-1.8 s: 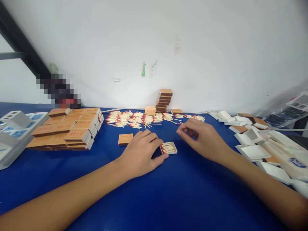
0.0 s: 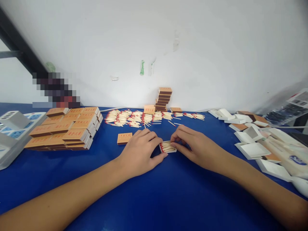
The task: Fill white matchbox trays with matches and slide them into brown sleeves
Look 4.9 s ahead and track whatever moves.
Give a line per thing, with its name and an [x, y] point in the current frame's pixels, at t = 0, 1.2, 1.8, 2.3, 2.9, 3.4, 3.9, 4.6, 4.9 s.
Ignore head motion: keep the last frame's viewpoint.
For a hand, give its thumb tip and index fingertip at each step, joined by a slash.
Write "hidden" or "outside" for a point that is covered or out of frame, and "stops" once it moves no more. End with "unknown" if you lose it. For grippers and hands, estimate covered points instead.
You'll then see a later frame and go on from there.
red-tipped match: [178, 124] [177, 124] [180, 125] [180, 127] [167, 144] hidden hidden hidden hidden
right hand: [173, 143]/[173, 145] [179, 125]/[182, 127] [186, 121]/[179, 122] [182, 125]/[184, 128] [171, 146]/[173, 150] [181, 119]/[179, 119] [182, 118]/[181, 119] [184, 117]/[181, 117] [184, 118]/[182, 119]

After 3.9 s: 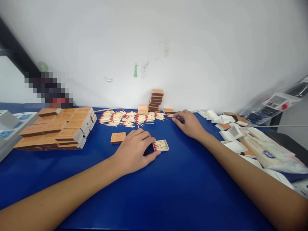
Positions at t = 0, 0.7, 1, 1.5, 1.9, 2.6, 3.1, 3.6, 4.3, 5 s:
red-tipped match: [169, 118] [171, 118] [171, 119] [164, 131] [158, 140] hidden hidden hidden hidden hidden
red-tipped match: hidden hidden hidden hidden hidden hidden [188, 118] [189, 118] [189, 121] [159, 143]
right hand: [173, 118]/[173, 119] [175, 118]/[172, 118] [175, 118]/[174, 120] [168, 129]/[168, 131] [163, 140]/[163, 144] [163, 139]/[163, 142] [189, 117]/[189, 119] [191, 119]/[192, 120] [192, 120]/[195, 126] [164, 144]/[166, 147]

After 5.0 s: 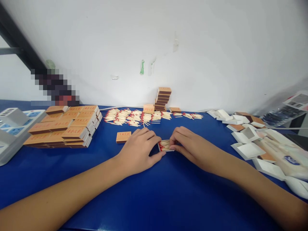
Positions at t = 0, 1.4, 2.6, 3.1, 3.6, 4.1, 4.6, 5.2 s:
white tray filled with matches: [166, 146] [166, 146] [166, 147] [165, 147] [164, 144] [166, 138] stops
brown matchbox sleeve: [124, 137] [124, 137] [124, 137] [127, 135] [148, 143] [151, 138] [152, 136] [153, 137]
left hand: [164, 151]/[161, 143] [164, 152]/[161, 144] [165, 152]/[162, 141] [125, 141]/[126, 133] [145, 149]/[150, 139] [150, 146]/[153, 136] [152, 144]/[153, 133] [152, 143]/[153, 136]
right hand: [171, 144]/[173, 148] [172, 138]/[174, 141] [200, 115]/[205, 119] [168, 152]/[167, 144] [170, 151]/[167, 142] [170, 143]/[168, 137] [171, 141]/[171, 134] [168, 142]/[166, 133]

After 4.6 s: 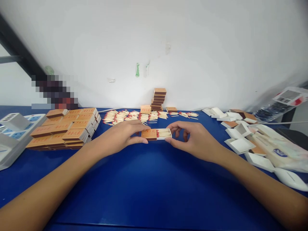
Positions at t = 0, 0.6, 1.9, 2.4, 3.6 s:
right hand: [167, 139]/[167, 133] [164, 140]/[162, 132] [166, 142]/[158, 135] [167, 141]/[158, 138] [165, 141]/[161, 133]

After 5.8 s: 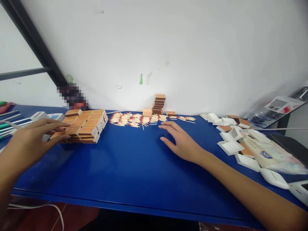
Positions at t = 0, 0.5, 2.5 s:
left hand: [69, 129]/[68, 129] [70, 133]/[58, 124] unknown
right hand: [163, 138]/[157, 128] [163, 138]/[157, 131] [163, 140]/[158, 136]

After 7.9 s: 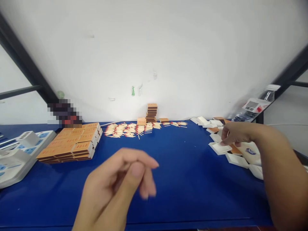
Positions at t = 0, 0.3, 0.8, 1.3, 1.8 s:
empty white matchbox tray: [216, 137] [208, 136] [156, 149] [157, 150] [159, 149]
right hand: [222, 144]/[225, 142] [210, 132]/[207, 132] [167, 135]/[161, 137] [182, 127]/[183, 128] [179, 126]/[180, 128]

